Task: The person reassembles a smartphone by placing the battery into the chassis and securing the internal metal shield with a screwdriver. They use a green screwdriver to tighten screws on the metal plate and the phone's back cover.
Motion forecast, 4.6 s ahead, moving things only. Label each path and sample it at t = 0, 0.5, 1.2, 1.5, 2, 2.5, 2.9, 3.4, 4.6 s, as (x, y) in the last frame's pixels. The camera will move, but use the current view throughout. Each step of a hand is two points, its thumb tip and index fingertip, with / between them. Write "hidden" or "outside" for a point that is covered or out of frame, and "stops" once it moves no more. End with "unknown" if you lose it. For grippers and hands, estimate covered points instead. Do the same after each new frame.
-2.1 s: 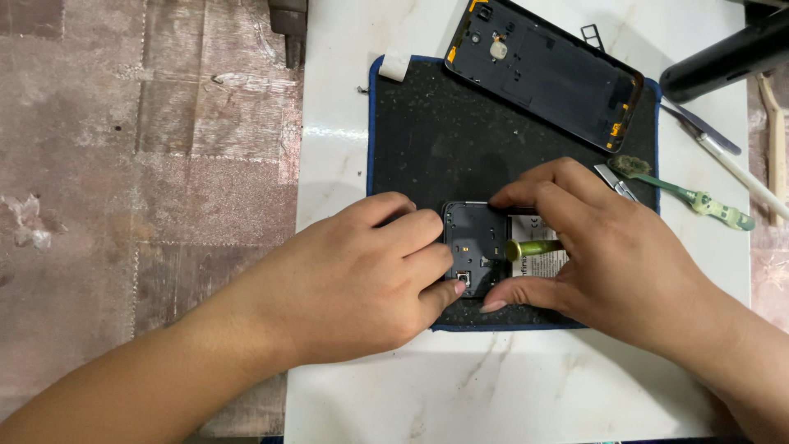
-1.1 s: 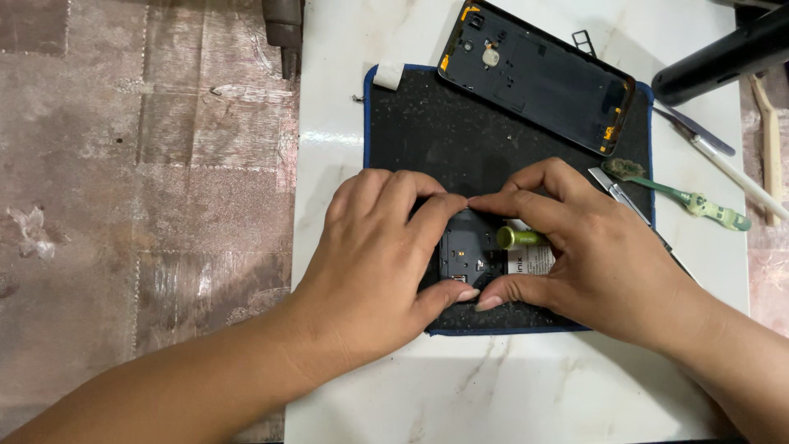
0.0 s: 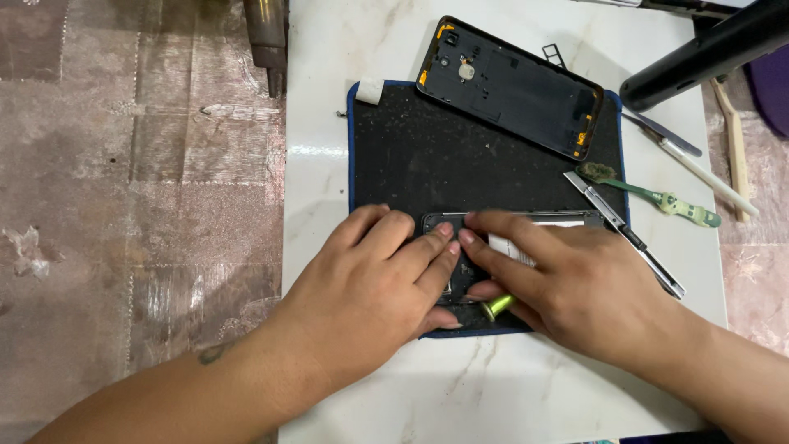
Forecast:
green screwdriver: (498, 306) (509, 314) (534, 307) (521, 316) (510, 308) (589, 285) (708, 201) (678, 147) (582, 13)
left hand: (449, 331)/(449, 244) (436, 319)/(442, 243) (444, 336)/(451, 238) (449, 328)/(446, 241) (442, 328)/(434, 200) (444, 326)/(437, 231) (450, 325)/(442, 234) (447, 324)/(458, 242) (441, 327)/(452, 246)
right hand: (484, 301)/(470, 243) (494, 314)/(476, 250) (491, 309)/(500, 255) (483, 311)/(491, 269) (476, 322)/(476, 241) (518, 291)/(543, 207) (665, 211)/(640, 185) (788, 135)/(711, 147) (564, 18)/(576, 3)

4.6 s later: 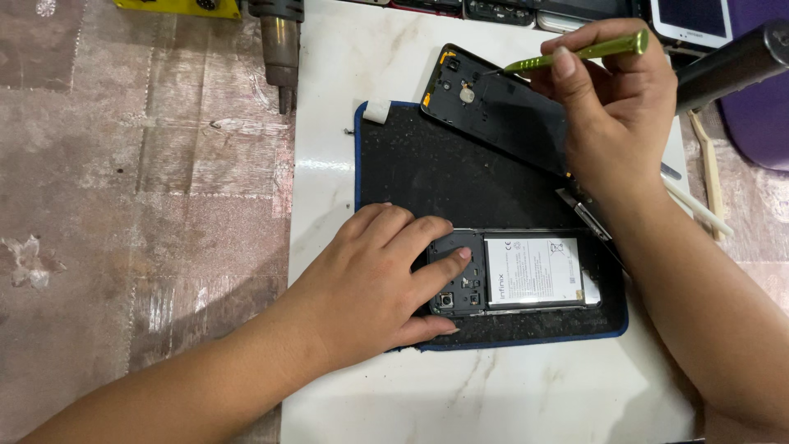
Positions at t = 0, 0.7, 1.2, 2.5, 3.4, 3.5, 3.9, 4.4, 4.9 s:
green screwdriver: (577, 53) (579, 62) (685, 67) (518, 81) (486, 225) (480, 231) (474, 237) (510, 215) (517, 87)
right hand: (561, 57)/(571, 45) (565, 58)/(577, 47) (709, 69)/(698, 62) (502, 99)/(508, 86) (498, 240)/(489, 222) (499, 243)/(483, 223) (502, 237)/(475, 221) (523, 209)/(499, 194) (508, 106)/(509, 88)

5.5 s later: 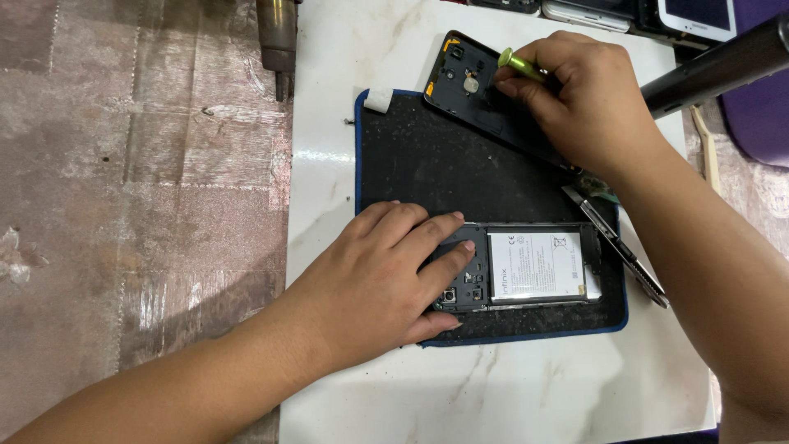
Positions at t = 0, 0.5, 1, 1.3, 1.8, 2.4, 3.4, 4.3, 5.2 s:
green screwdriver: (523, 67) (486, 75) (510, 70) (499, 77) (516, 73) (497, 245) (502, 249) (506, 84) (476, 87)
right hand: (513, 85)/(509, 70) (482, 89)/(491, 78) (502, 91)/(512, 74) (498, 93)/(505, 82) (513, 91)/(516, 86) (513, 254)/(488, 237) (513, 254)/(484, 237) (500, 100)/(497, 88) (490, 99)/(484, 85)

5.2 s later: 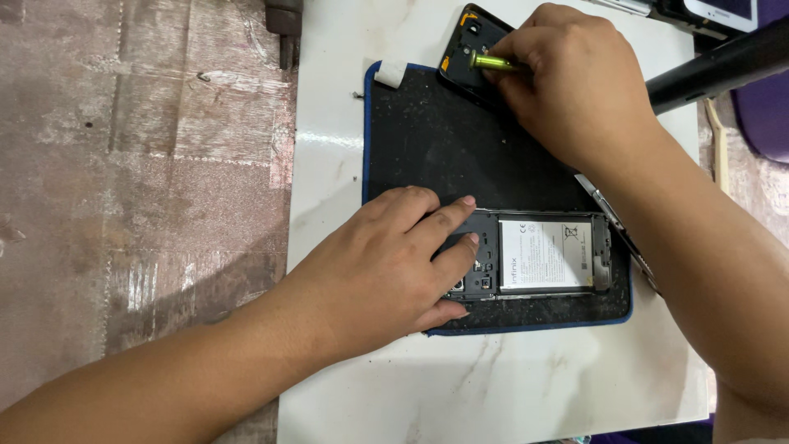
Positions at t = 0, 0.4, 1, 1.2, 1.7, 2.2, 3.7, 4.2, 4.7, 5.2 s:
green screwdriver: (494, 62) (501, 49) (525, 262) (516, 271) (518, 284) (535, 303) (538, 54) (527, 46) (587, 220) (534, 313)
right hand: (508, 75)/(503, 60) (502, 65)/(507, 57) (532, 268)/(511, 253) (530, 272)/(501, 256) (529, 267)/(500, 257) (537, 277)/(507, 260) (524, 71)/(527, 57) (517, 62)/(518, 52) (558, 224)/(548, 224) (530, 298)/(514, 286)

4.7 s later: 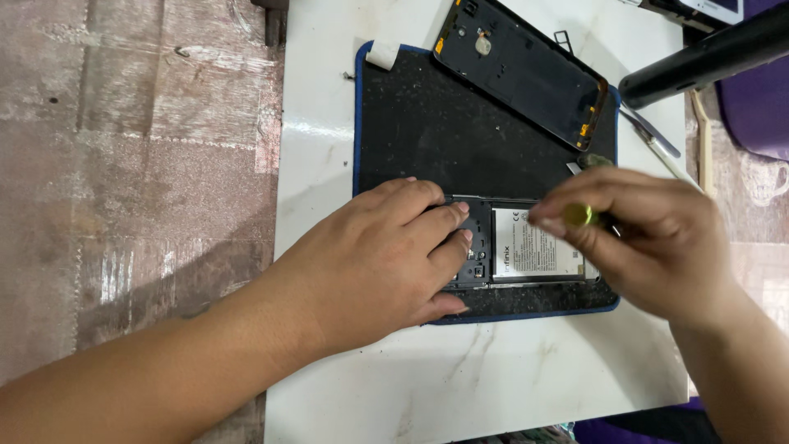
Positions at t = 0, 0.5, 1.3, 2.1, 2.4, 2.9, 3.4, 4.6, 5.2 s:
green screwdriver: (584, 216) (530, 309) (508, 317) (518, 324) (573, 309) (578, 88) (527, 56) (498, 305) (476, 324)
right hand: (555, 219)/(544, 220) (524, 294)/(510, 283) (506, 304)/(496, 285) (507, 306)/(497, 279) (548, 295)/(539, 269) (578, 100)/(563, 85) (518, 73)/(526, 62) (517, 299)/(498, 277) (489, 332)/(473, 286)

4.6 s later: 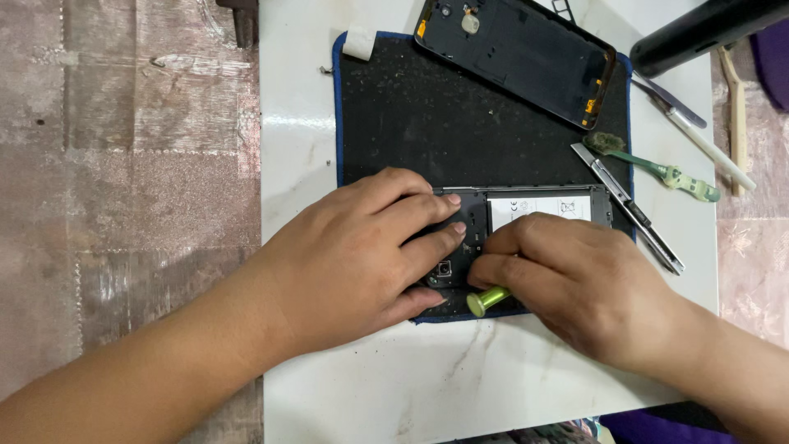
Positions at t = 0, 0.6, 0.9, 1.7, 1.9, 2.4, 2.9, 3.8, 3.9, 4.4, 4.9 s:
green screwdriver: (488, 298) (464, 319) (467, 322) (688, 263) (646, 270) (609, 271) (600, 271) (543, 295) (542, 300) (549, 294) (553, 294)
right hand: (509, 291)/(487, 269) (479, 327)/(460, 280) (476, 330)/(455, 281) (658, 266)/(648, 236) (640, 282)/(646, 237) (597, 286)/(612, 249) (583, 287)/(601, 248) (525, 342)/(531, 301) (517, 353)/(535, 303) (535, 344)/(552, 309) (521, 336)/(539, 295)

